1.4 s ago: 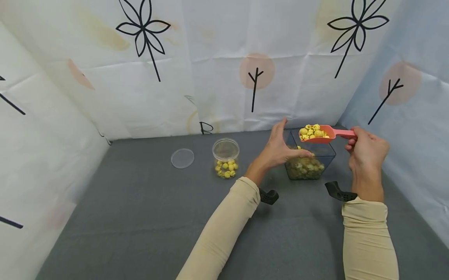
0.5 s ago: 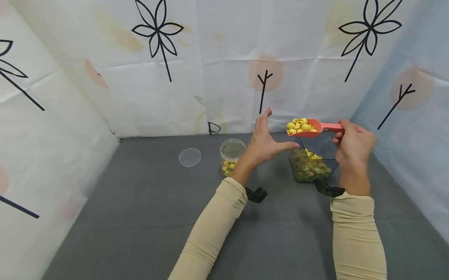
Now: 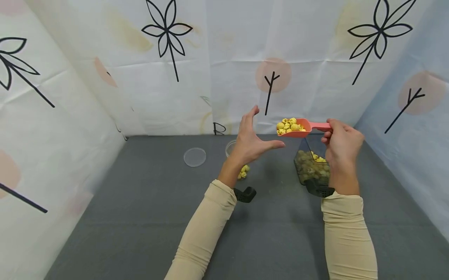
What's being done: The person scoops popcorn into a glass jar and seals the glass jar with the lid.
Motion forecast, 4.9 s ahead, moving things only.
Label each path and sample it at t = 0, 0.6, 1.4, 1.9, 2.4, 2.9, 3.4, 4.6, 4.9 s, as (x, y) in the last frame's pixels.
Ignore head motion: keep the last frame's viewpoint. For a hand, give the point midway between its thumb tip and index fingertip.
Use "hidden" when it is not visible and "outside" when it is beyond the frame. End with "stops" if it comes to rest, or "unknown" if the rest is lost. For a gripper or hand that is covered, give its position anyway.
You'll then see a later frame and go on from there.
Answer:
pink plastic scoop: (304, 127) (283, 128) (269, 136) (266, 138) (263, 139) (260, 139) (260, 139) (288, 128) (304, 127)
left hand: (270, 123) (248, 130) (247, 141) (248, 147) (247, 148) (247, 148) (247, 148) (259, 134) (273, 131)
right hand: (329, 118) (306, 119) (290, 125) (287, 126) (285, 125) (283, 121) (283, 122) (318, 111) (338, 111)

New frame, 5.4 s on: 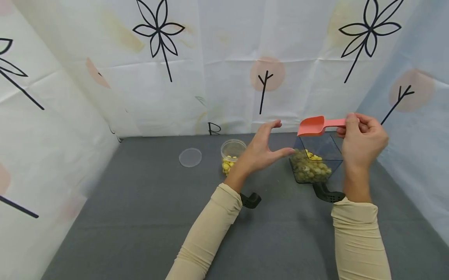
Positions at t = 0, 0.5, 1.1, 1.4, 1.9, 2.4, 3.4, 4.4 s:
pink plastic scoop: (319, 125) (326, 134) (328, 142) (328, 145) (326, 148) (322, 150) stops
left hand: (287, 135) (303, 141) (311, 142) stops
right hand: (351, 112) (354, 115) (344, 121) (341, 124) (336, 128) (327, 132) (329, 133) (330, 136)

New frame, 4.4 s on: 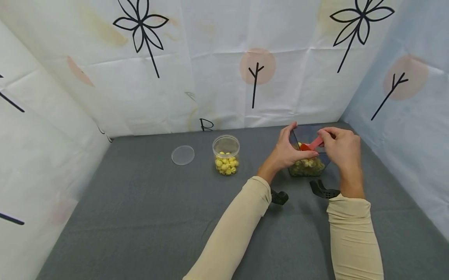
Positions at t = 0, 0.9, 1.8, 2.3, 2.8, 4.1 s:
pink plastic scoop: (312, 145) (313, 145) (320, 142) (324, 140) (321, 143) (333, 135)
right hand: (323, 129) (327, 127) (344, 129) (348, 130) (341, 130) (357, 128)

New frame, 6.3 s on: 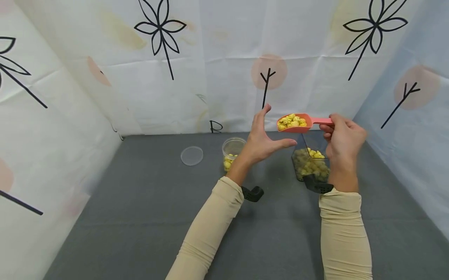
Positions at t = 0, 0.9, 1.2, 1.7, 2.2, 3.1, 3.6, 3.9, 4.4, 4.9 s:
pink plastic scoop: (307, 122) (272, 125) (266, 128) (263, 133) (261, 135) (254, 136) (250, 136) (249, 137) (253, 134) (268, 128)
left hand: (282, 121) (242, 126) (239, 131) (237, 138) (242, 143) (241, 144) (242, 145) (241, 145) (241, 146) (239, 138)
right hand: (331, 113) (293, 114) (286, 117) (282, 121) (280, 122) (273, 119) (266, 121) (267, 121) (274, 118) (293, 113)

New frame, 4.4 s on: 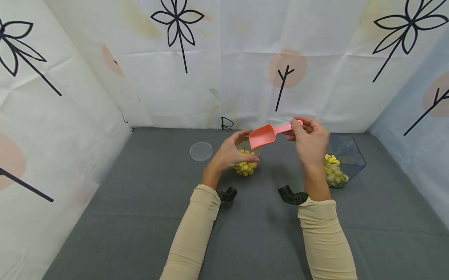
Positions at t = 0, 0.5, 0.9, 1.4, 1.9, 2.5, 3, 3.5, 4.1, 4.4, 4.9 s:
pink plastic scoop: (269, 134) (286, 128) (306, 126) (333, 127) (354, 133) (360, 144) (356, 148) (350, 148) (346, 150) (339, 152) (339, 154)
left hand: (254, 145) (253, 137) (262, 129) (290, 129) (315, 136) (333, 141) (340, 144) stops
right hand: (292, 118) (313, 114) (337, 112) (370, 115) (394, 120) (396, 126) (385, 130) (370, 130) (358, 132) (346, 138) (349, 140)

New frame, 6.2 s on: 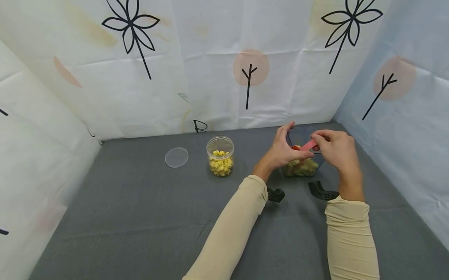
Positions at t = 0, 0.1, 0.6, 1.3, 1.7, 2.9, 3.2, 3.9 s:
pink plastic scoop: (304, 148) (304, 148) (308, 144) (312, 142) (316, 141) (324, 135) (324, 133) (315, 125)
left hand: (303, 136) (303, 136) (303, 137) (303, 137) (303, 137) (302, 136) (300, 134) (289, 125)
right hand: (314, 134) (315, 133) (328, 130) (336, 132) (339, 132) (349, 128) (348, 126) (342, 118)

